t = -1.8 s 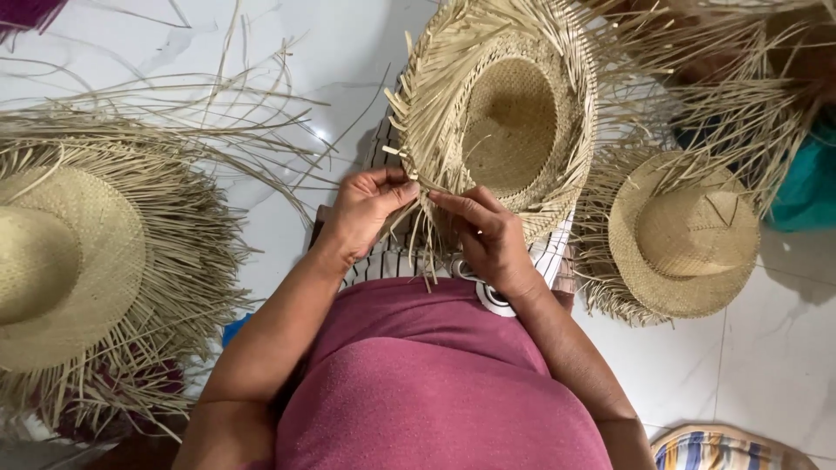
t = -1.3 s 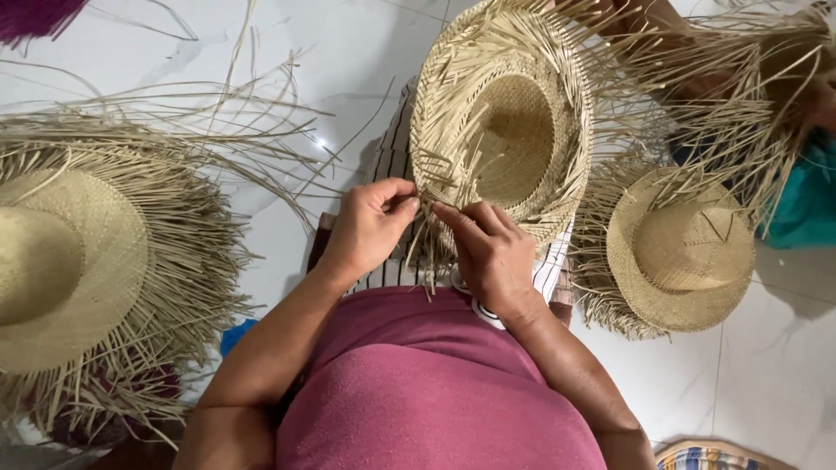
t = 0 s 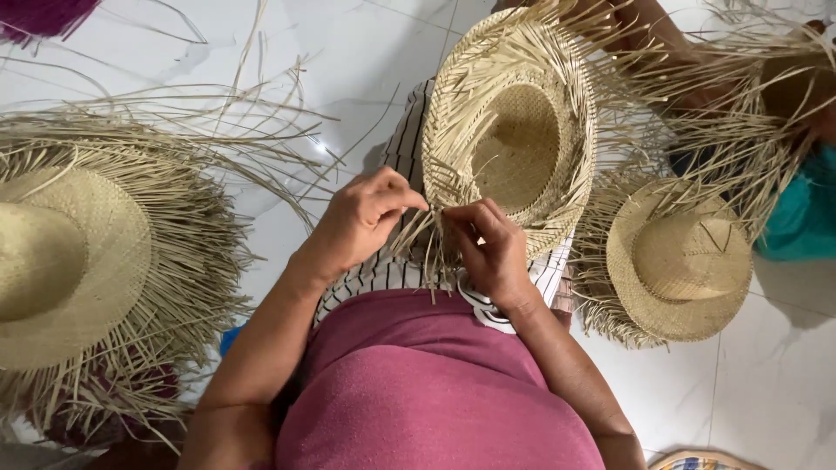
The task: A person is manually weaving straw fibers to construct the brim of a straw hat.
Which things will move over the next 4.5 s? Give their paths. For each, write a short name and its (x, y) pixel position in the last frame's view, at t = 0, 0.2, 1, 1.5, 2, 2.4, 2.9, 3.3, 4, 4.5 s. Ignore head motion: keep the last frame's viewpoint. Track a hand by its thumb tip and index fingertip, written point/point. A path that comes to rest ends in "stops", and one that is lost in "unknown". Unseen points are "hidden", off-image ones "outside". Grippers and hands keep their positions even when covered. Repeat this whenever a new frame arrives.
left hand: (398, 204)/(422, 208) (412, 205)/(427, 211) (418, 209)/(416, 206) (418, 211)/(415, 208) (430, 205)/(410, 184) (424, 214)/(419, 228) (420, 194)/(417, 201) (416, 200)/(411, 196) (425, 204)/(418, 198) (429, 207)/(422, 206)
right hand: (448, 225)/(444, 216) (448, 225)/(443, 216) (446, 228)/(441, 219) (446, 233)/(439, 224) (452, 228)/(441, 216) (449, 227)/(433, 211) (471, 252)/(447, 221) (480, 241)/(457, 232) (462, 232)/(446, 222) (455, 236)/(441, 224)

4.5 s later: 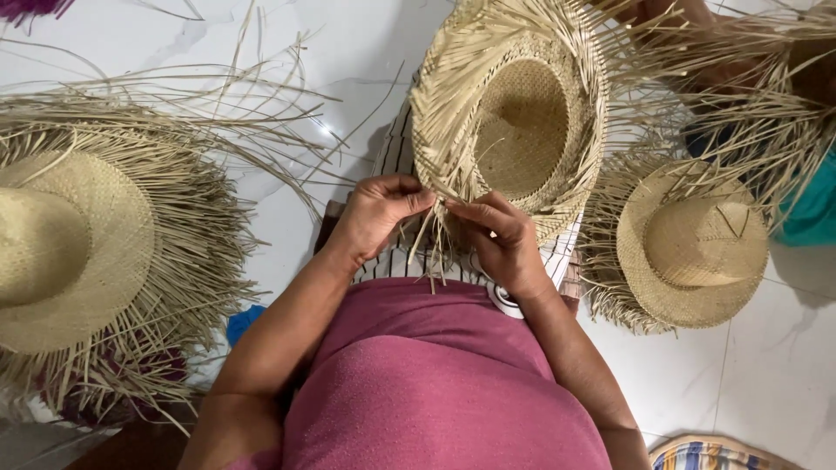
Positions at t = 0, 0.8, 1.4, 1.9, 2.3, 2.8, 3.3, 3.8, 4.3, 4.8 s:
partly woven straw hat: (509, 119) (517, 117) (527, 117) (523, 117) (520, 116) (520, 117) (519, 115) (516, 111) (514, 112) (509, 118)
left hand: (435, 193)/(428, 191) (426, 199)/(436, 196) (390, 293)/(429, 290) (433, 206)/(437, 201) (434, 197)/(433, 193) (431, 189)/(431, 187) (437, 180)/(416, 160) (415, 165)/(413, 178) (437, 174)/(434, 180) (413, 182)/(420, 190)
right hand: (462, 223)/(448, 210) (460, 218)/(452, 216) (464, 204)/(460, 211) (461, 212)/(456, 211) (459, 211)/(456, 210) (457, 212)/(456, 207) (454, 200)/(452, 194) (450, 200)/(442, 183) (455, 214)/(436, 189) (554, 195)/(555, 166)

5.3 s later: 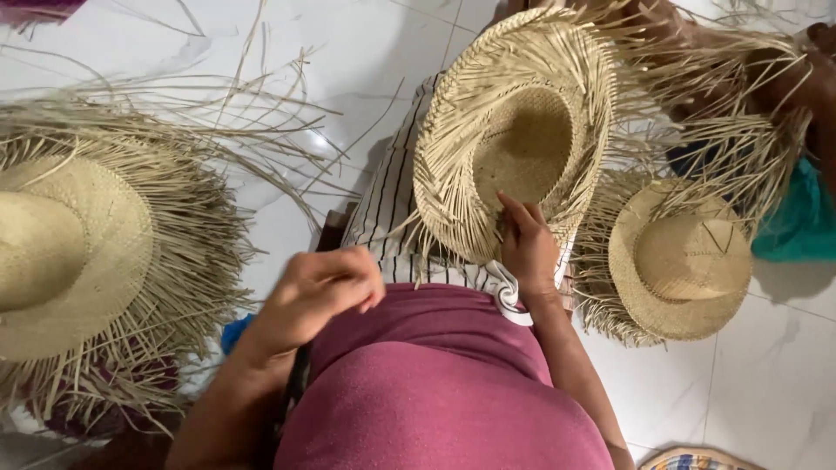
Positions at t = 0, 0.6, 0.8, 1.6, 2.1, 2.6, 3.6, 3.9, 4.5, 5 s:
partly woven straw hat: (515, 136) (519, 138) (532, 144) (516, 145) (521, 149) (522, 149) (550, 129) (549, 126) (533, 150) (532, 145)
left hand: (372, 288)/(378, 307) (415, 194)/(414, 189) (423, 163)/(433, 140) (399, 200)/(396, 191) (401, 203)/(394, 200) (303, 180)/(296, 179) (435, 182)/(431, 169) (441, 174)/(435, 163) (440, 195)/(451, 181) (446, 191)/(463, 185)
right hand: (507, 219)/(496, 197) (504, 214)/(495, 193) (490, 212)/(490, 188) (486, 223)/(482, 206) (486, 222)/(479, 206) (493, 221)/(489, 202) (484, 226)/(465, 206) (480, 216)/(464, 202) (477, 221)/(459, 204) (475, 207)/(471, 199)

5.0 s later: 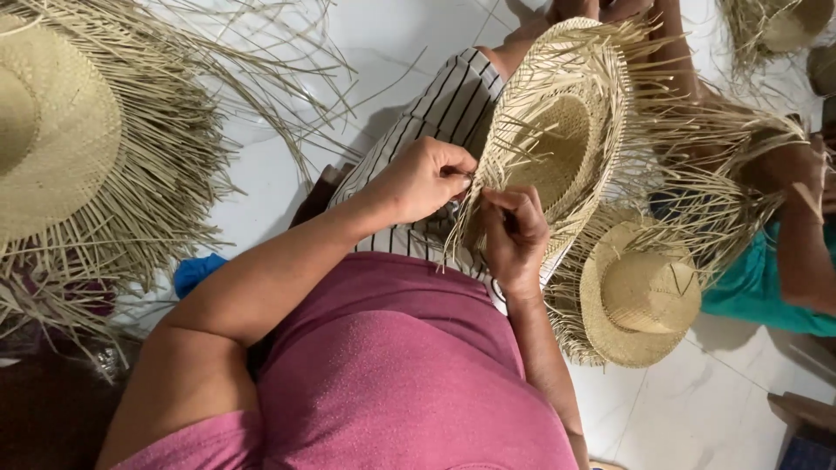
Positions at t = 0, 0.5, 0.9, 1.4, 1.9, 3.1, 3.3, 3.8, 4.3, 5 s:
left hand: (464, 182)/(480, 179) (467, 184)/(477, 182) (459, 194)/(463, 190) (468, 192)/(467, 184) (466, 189)/(464, 184) (456, 180)/(452, 184) (456, 180)/(452, 184) (455, 186)/(449, 183) (457, 184)/(449, 178) (447, 194)/(457, 188)
right hand: (484, 203)/(483, 195) (484, 207)/(484, 198) (486, 213)/(485, 202) (484, 213)/(483, 204) (480, 216)/(478, 205) (475, 232)/(466, 204) (476, 235)/(470, 207) (519, 225)/(503, 194) (480, 229)/(466, 206) (486, 225)/(468, 210)

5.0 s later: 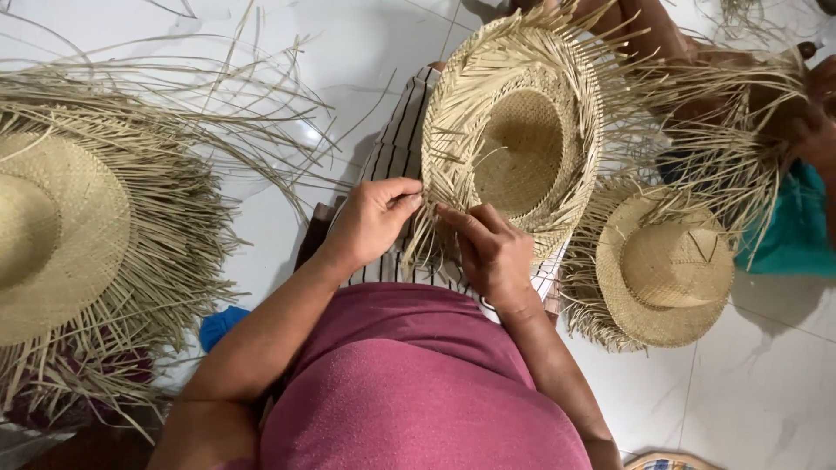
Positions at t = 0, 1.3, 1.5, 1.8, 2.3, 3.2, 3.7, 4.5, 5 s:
left hand: (416, 201)/(427, 194) (419, 197)/(433, 192) (434, 223)/(438, 218) (427, 201)/(421, 193) (436, 203)/(425, 180) (429, 201)/(419, 178) (414, 197)/(399, 171) (423, 182)/(422, 187) (416, 188)/(414, 190)

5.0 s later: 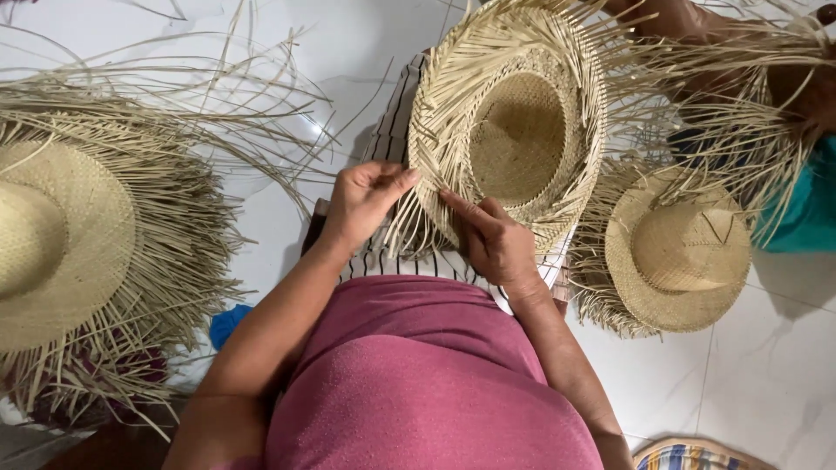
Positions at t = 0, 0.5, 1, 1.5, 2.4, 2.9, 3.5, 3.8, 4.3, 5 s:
left hand: (417, 176)/(416, 179) (424, 183)/(416, 179) (432, 183)/(426, 179) (426, 193)/(429, 185) (423, 192)/(433, 184) (419, 192)/(430, 183) (425, 196)/(419, 188) (425, 195)/(421, 186) (423, 190)/(406, 171) (436, 186)/(435, 196)
right hand: (468, 221)/(445, 195) (453, 222)/(439, 204) (463, 217)/(447, 200) (457, 222)/(445, 203) (462, 210)/(448, 207) (459, 215)/(453, 209) (455, 216)/(447, 210) (455, 216)/(447, 206) (446, 219)/(438, 204) (456, 222)/(439, 197)

